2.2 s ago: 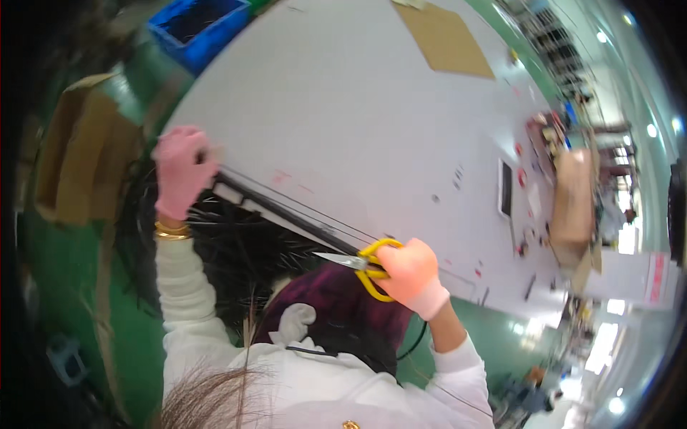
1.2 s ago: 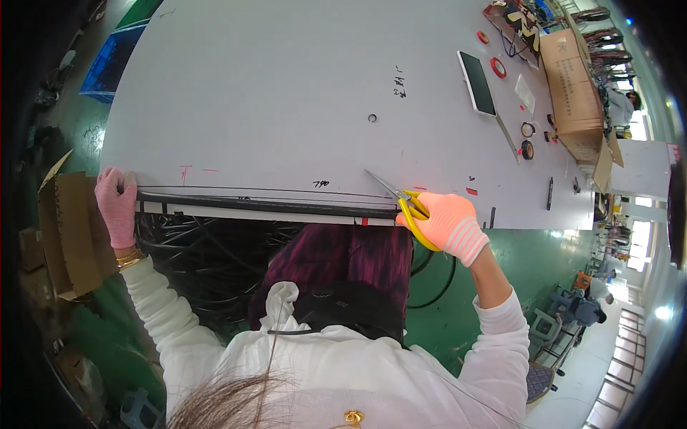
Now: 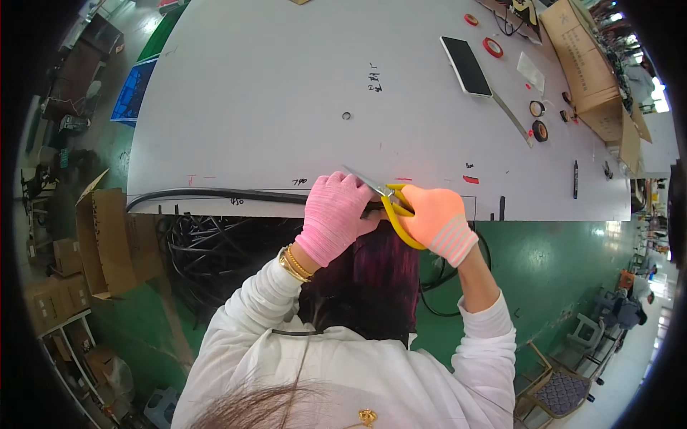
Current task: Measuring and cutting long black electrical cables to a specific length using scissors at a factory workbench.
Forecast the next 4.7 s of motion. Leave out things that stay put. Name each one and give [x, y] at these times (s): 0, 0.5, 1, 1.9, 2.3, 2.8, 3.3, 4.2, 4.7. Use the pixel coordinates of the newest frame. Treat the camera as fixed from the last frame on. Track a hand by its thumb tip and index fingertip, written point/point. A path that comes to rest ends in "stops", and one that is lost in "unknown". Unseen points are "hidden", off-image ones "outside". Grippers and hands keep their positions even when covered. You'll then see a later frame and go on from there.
yellow-handled scissors: [389, 197] [392, 289] [383, 276] [441, 279] [431, 251] [416, 244] [469, 210] [448, 203] [450, 215]
long black cable: [268, 196] [268, 215] [272, 224] [422, 233] [411, 235] [309, 196] [243, 169] [249, 165] [257, 187]
left hand: [372, 214]/[367, 197] [377, 226]/[368, 213] [374, 236]/[370, 227] [375, 249]/[406, 242] [146, 244]/[119, 205] [240, 191]/[257, 180] [150, 175]/[131, 171] [178, 162]/[174, 176] [173, 174]/[161, 185]
right hand: [388, 207]/[405, 202] [366, 299]/[375, 289] [357, 286]/[362, 276] [408, 272]/[422, 271] [414, 253]/[425, 247] [392, 236]/[406, 229] [452, 205]/[471, 216] [438, 199]/[450, 209] [428, 224]/[443, 209]

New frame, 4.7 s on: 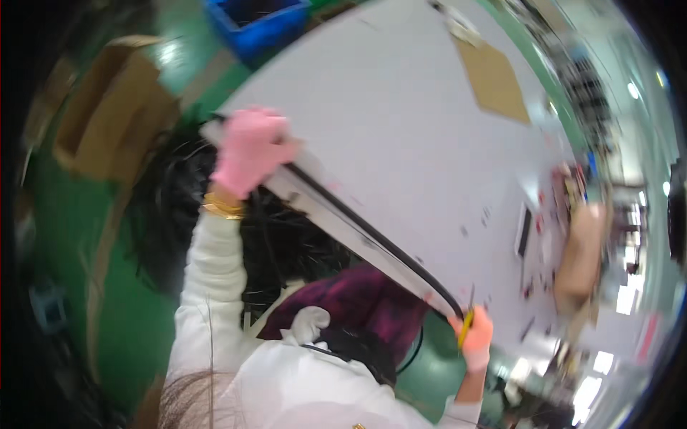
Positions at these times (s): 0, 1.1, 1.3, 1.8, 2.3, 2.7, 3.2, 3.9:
yellow-handled scissors: [467, 322] [444, 284] [442, 279] [436, 277] [420, 353] [404, 349] [404, 352] [444, 348]
long black cable: [370, 231] [371, 245] [389, 261] [379, 245] [386, 275] [448, 324] [455, 327] [435, 338]
left hand: [292, 145]/[271, 144] [266, 128]/[252, 127] [381, 251]/[391, 238] [422, 294]/[427, 280] [431, 309]/[428, 298] [433, 325]/[430, 316] [435, 329]/[446, 322] [364, 281]/[390, 249]
right hand: [449, 320]/[464, 316] [440, 294]/[449, 300] [440, 293]/[448, 296] [438, 289]/[443, 290] [412, 350]/[410, 346] [393, 355]/[388, 342] [395, 347]/[386, 352] [431, 343]/[443, 342]

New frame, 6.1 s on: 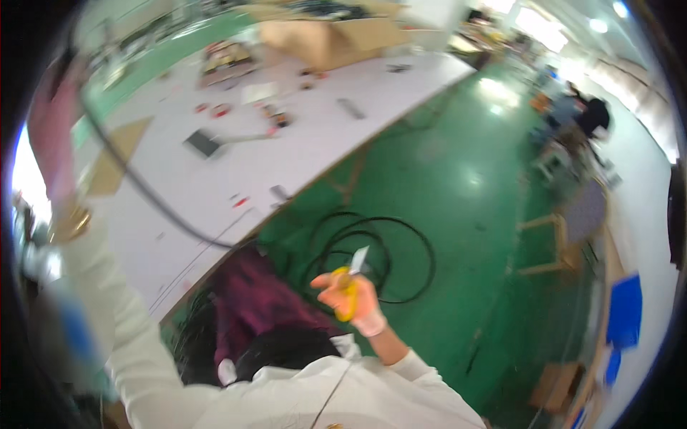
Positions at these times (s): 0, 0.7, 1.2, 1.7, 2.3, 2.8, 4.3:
yellow-handled scissors: [347, 282] [399, 219] [485, 108] [175, 293] [167, 286] [157, 301] [174, 273]
long black cable: hidden [150, 235] [159, 293] [148, 307] [146, 318] [140, 330] [145, 329]
right hand: [344, 276]/[335, 288] [388, 222]/[391, 215] [476, 109]/[484, 102] [180, 298]/[159, 294] [169, 296]/[166, 294] [163, 311]/[158, 305] [177, 295]/[184, 289]

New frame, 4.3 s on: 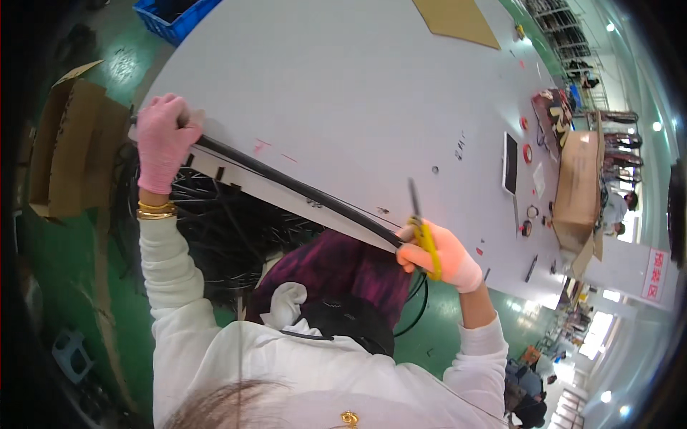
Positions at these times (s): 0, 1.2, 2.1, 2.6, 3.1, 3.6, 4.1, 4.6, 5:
yellow-handled scissors: [422, 232] [425, 240] [414, 227] [460, 282] [389, 312] [380, 308] [382, 313] [405, 327] [420, 296]
long black cable: [301, 189] [327, 209] [334, 203] [344, 224] [358, 258] [356, 263] [437, 284] [452, 288] [389, 296]
left hand: [194, 116]/[178, 123] [180, 110]/[162, 121] [405, 251]/[406, 236] [410, 253]/[408, 242] [417, 287]/[414, 276] [418, 291]/[413, 280] [415, 290]/[416, 277] [414, 295]/[434, 289] [366, 305]/[388, 274]
right hand: [398, 249]/[398, 241] [423, 253]/[436, 251] [418, 244]/[427, 239] [443, 275]/[451, 274] [370, 322]/[373, 309] [375, 303]/[362, 299] [371, 310]/[364, 310] [392, 319]/[394, 318] [414, 298]/[429, 299]

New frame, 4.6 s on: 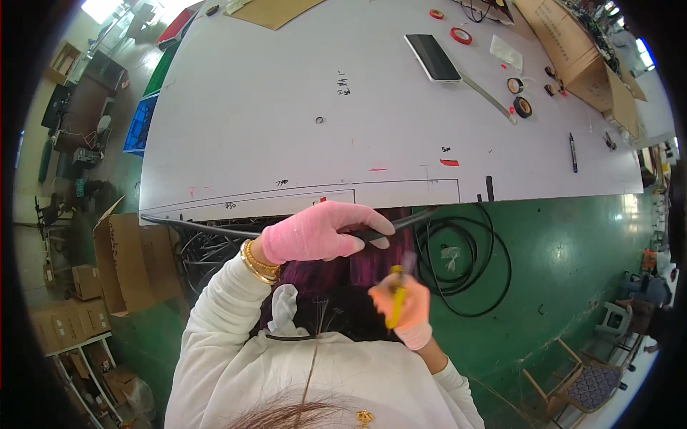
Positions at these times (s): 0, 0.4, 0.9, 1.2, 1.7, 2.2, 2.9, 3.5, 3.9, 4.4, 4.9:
yellow-handled scissors: [398, 292] [387, 249] [371, 242] [398, 232] [377, 196] [350, 198] [386, 199] [382, 186] [374, 186] [365, 185] [408, 204]
long black cable: [406, 222] [340, 260] [298, 227] [233, 214] [240, 193] [229, 198] [243, 209] [256, 207] [259, 208] stops
left hand: [347, 247]/[381, 233] [263, 266]/[285, 233] [252, 221]/[267, 211] [152, 197]/[156, 191] [180, 187]/[176, 194] [178, 190]/[173, 202] [172, 203]/[163, 212] [167, 202]/[158, 214] [170, 200]/[163, 206] [358, 207]/[349, 195] [351, 211]/[344, 200]
right hand: [372, 287]/[380, 285] [385, 253]/[398, 247] [365, 255]/[364, 238] [392, 238]/[379, 220] [366, 203]/[362, 189] [335, 199]/[346, 191] [369, 225]/[380, 206] [373, 204]/[399, 195] [373, 200]/[399, 191] [368, 193]/[391, 190] [383, 208]/[398, 203]

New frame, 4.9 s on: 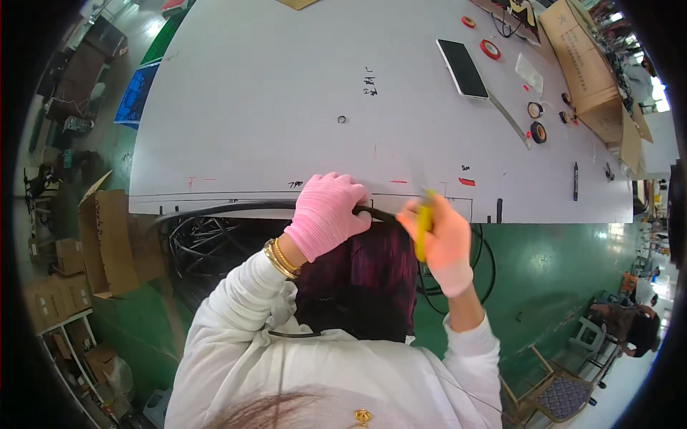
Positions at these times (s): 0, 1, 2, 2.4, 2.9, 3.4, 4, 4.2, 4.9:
yellow-handled scissors: [424, 220] [376, 288] [442, 277] [423, 256] [408, 250] [384, 217] [353, 211] [355, 209] [338, 220]
long black cable: [268, 205] [394, 233] [401, 238] [384, 246] [316, 204] [238, 196] [235, 190] [233, 190] [227, 202]
left hand: [364, 218]/[357, 206] [365, 248]/[361, 241] [361, 259]/[395, 248] [192, 231]/[191, 204] [239, 199]/[255, 199] [160, 176]/[154, 176] [183, 172]/[175, 182] [183, 173]/[173, 184] [176, 181]/[164, 194]
right hand: [399, 221]/[414, 217] [356, 300]/[356, 292] [404, 270]/[419, 254] [392, 251]/[402, 240] [382, 247]/[387, 236] [371, 220]/[365, 207] [341, 216]/[341, 204] [343, 215]/[344, 204] [324, 224]/[322, 207]

